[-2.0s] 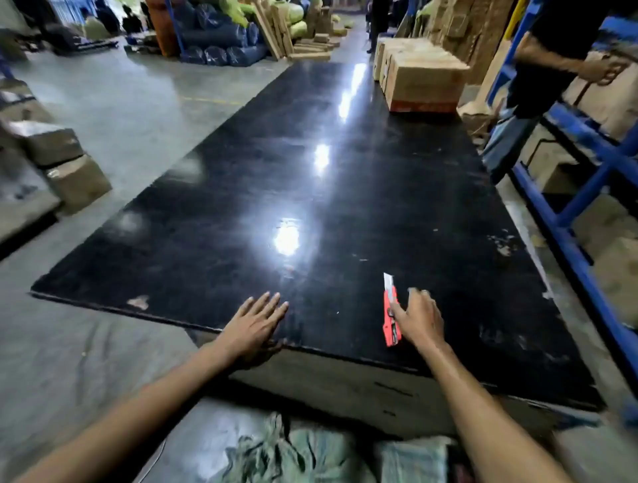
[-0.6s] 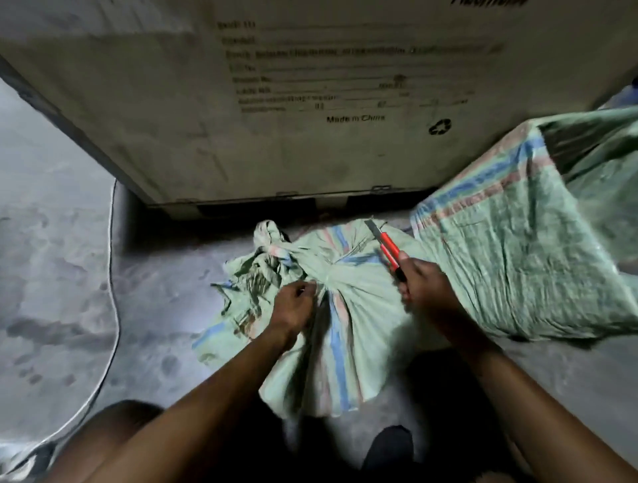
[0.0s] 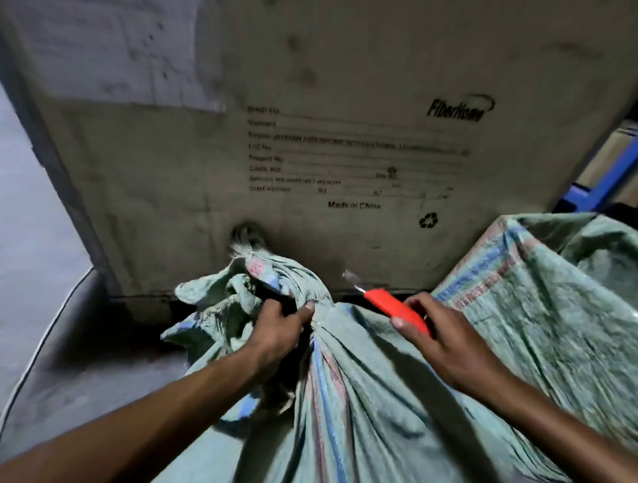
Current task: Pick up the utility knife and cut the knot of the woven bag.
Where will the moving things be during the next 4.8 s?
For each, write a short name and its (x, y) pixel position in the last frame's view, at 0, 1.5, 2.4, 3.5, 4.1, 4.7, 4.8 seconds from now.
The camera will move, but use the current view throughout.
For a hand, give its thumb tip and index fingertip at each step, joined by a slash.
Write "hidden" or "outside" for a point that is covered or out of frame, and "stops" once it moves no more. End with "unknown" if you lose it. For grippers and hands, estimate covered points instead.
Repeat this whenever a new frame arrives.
red utility knife: (393, 308) (368, 344) (367, 344) (396, 289) (368, 344) (367, 337) (366, 336)
green striped woven bag: (334, 388) (296, 420) (298, 426) (299, 423) (297, 430) stops
left hand: (311, 301)/(306, 313) (297, 292)/(289, 292) (297, 296)/(279, 299) (291, 312)/(288, 315) (298, 303)/(292, 317) (302, 305)/(296, 320) (303, 307)/(297, 323)
right hand: (394, 318)/(398, 315) (374, 365)/(379, 335) (370, 363)/(378, 334) (400, 309)/(419, 304) (375, 363)/(378, 337) (374, 352)/(387, 330) (373, 349)/(388, 328)

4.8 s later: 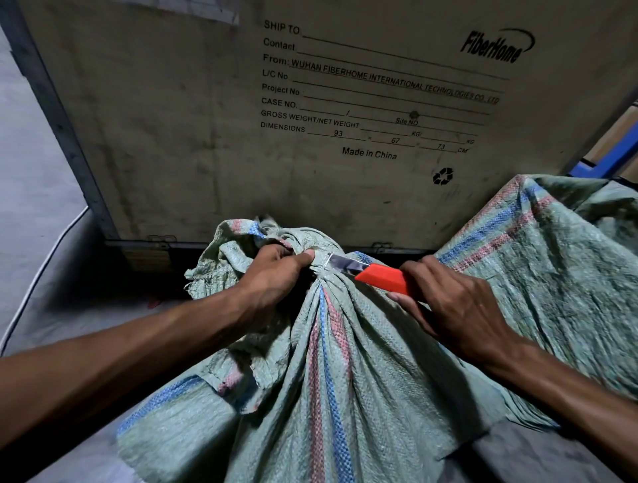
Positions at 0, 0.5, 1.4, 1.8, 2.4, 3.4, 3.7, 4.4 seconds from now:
red utility knife: (384, 278) (395, 243) (393, 205) (386, 215) (342, 207) (338, 242) (398, 187) (365, 204)
green striped woven bag: (314, 364) (312, 360) (345, 324) (337, 318) (324, 327) (327, 337) stops
left hand: (318, 247)/(311, 265) (300, 256)/(303, 260) (330, 267)/(326, 280) (311, 119)/(301, 152) (286, 120)/(262, 146) (266, 126)/(254, 148) (273, 124)/(274, 146) (292, 166)/(281, 166)
right hand: (392, 290)/(406, 272) (402, 259)/(422, 251) (367, 231)/(375, 223) (362, 251)/(360, 238) (357, 214)/(349, 247) (345, 239)/(368, 282) (372, 200)/(376, 219) (325, 228)/(346, 225)

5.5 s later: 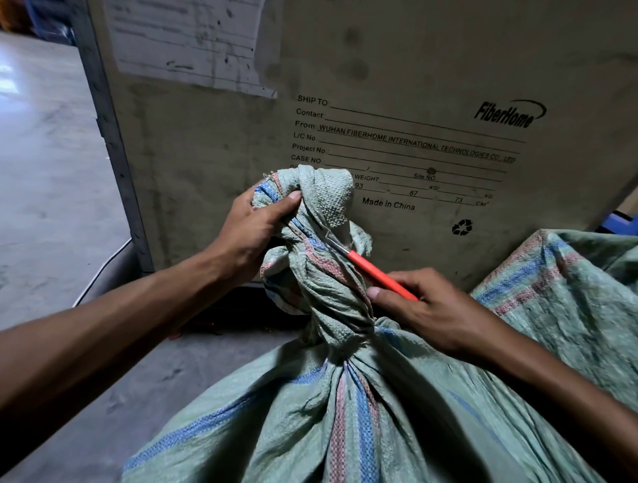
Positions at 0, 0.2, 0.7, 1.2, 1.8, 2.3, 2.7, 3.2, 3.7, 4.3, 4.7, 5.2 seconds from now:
red utility knife: (379, 276) (386, 287) (432, 238) (416, 231) (390, 235) (400, 263) (381, 270) (377, 276) (403, 268) (382, 263) (377, 269) (436, 235)
green striped woven bag: (339, 378) (340, 375) (352, 369) (358, 376) (348, 375) (338, 362) (339, 366) (336, 366) (338, 359) (339, 368) stops
left hand: (302, 197)/(296, 188) (297, 197)/(293, 187) (326, 192)/(316, 187) (363, 250)/(339, 207) (369, 193)/(345, 202) (305, 207)/(309, 190) (309, 206)/(313, 191) (305, 208)/(314, 195) (300, 205)/(307, 195) (312, 201)/(318, 197) (312, 214)/(316, 209) (319, 215)/(325, 209)
right hand: (365, 289)/(376, 312) (377, 304)/(382, 318) (396, 265)/(402, 260) (381, 245)/(388, 245) (358, 259)/(364, 252) (376, 275)/(376, 282) (363, 286)/(380, 307) (365, 299)/(385, 318) (382, 285)/(400, 307) (364, 279)/(386, 304) (364, 288)/(385, 313) (391, 270)/(411, 257)

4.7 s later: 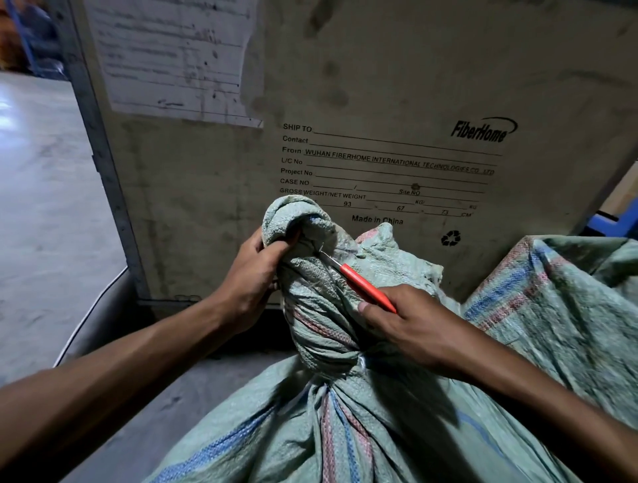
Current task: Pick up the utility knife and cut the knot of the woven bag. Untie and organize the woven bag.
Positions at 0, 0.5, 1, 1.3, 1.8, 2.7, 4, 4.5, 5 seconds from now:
red utility knife: (365, 286) (418, 251) (457, 243) (504, 310) outside hidden hidden hidden hidden
green striped woven bag: (334, 388) (337, 385) (349, 408) (362, 449) outside (354, 370) (362, 346) (363, 350) (370, 336)
left hand: (301, 236)/(305, 231) (307, 237)/(314, 230) (337, 314)/(338, 262) (400, 315)/(373, 280) (508, 404)/(481, 376) (372, 247)/(346, 211) (352, 162)/(357, 156) (360, 230)/(337, 240) (329, 228)/(307, 249)
right hand: (353, 305)/(375, 329) (378, 287)/(397, 273) (433, 270)/(437, 260) (475, 320)/(483, 325) outside (409, 197)/(413, 235) (433, 179)/(425, 179) (389, 229)/(380, 238) (455, 246)/(446, 258)

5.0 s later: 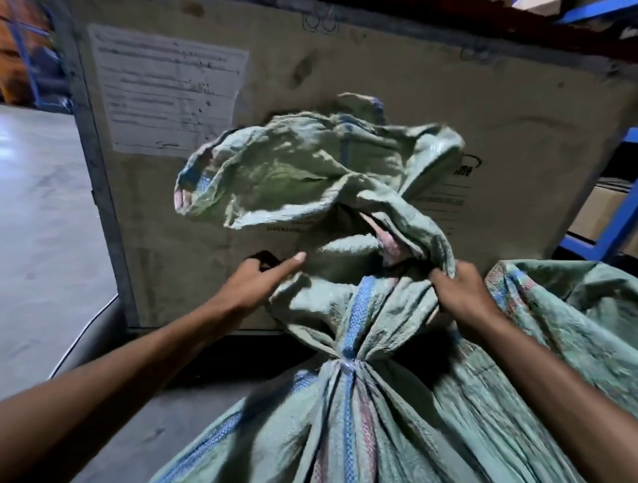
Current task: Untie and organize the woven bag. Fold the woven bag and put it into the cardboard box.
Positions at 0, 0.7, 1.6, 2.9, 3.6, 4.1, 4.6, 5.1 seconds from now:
green striped woven bag: (349, 359) (342, 406) (347, 384) (352, 415) (551, 11) hidden hidden hidden
left hand: (309, 256)/(289, 275) (330, 364)/(325, 321) (304, 303)/(303, 308) (312, 307)/(307, 310) outside unknown
right hand: (427, 271)/(420, 282) (383, 310)/(386, 298) (390, 299)/(417, 320) (430, 313)/(430, 320) outside unknown

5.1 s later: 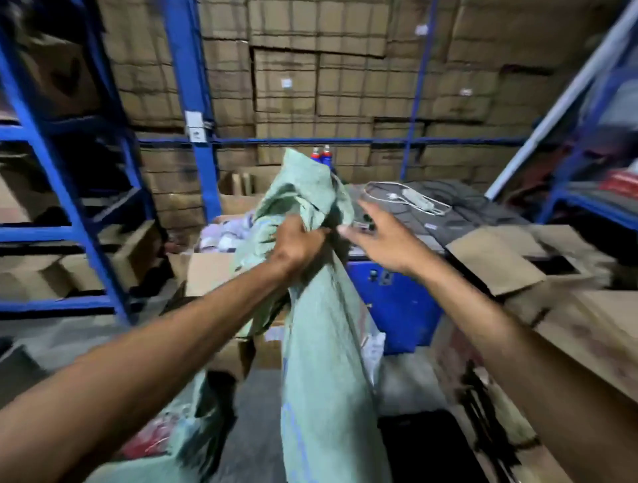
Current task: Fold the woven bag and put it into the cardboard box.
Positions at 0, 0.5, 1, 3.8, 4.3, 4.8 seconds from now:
green striped woven bag: (319, 324) (431, 326) (533, 478) (595, 442) (636, 422) outside
left hand: (328, 229)/(323, 229) (485, 237)/(477, 231) (506, 360)/(493, 352) (568, 300)/(575, 284) (611, 261)/(612, 249) (632, 209)/outside
right hand: (342, 228)/(341, 203) (588, 481)/(584, 480) outside outside outside outside

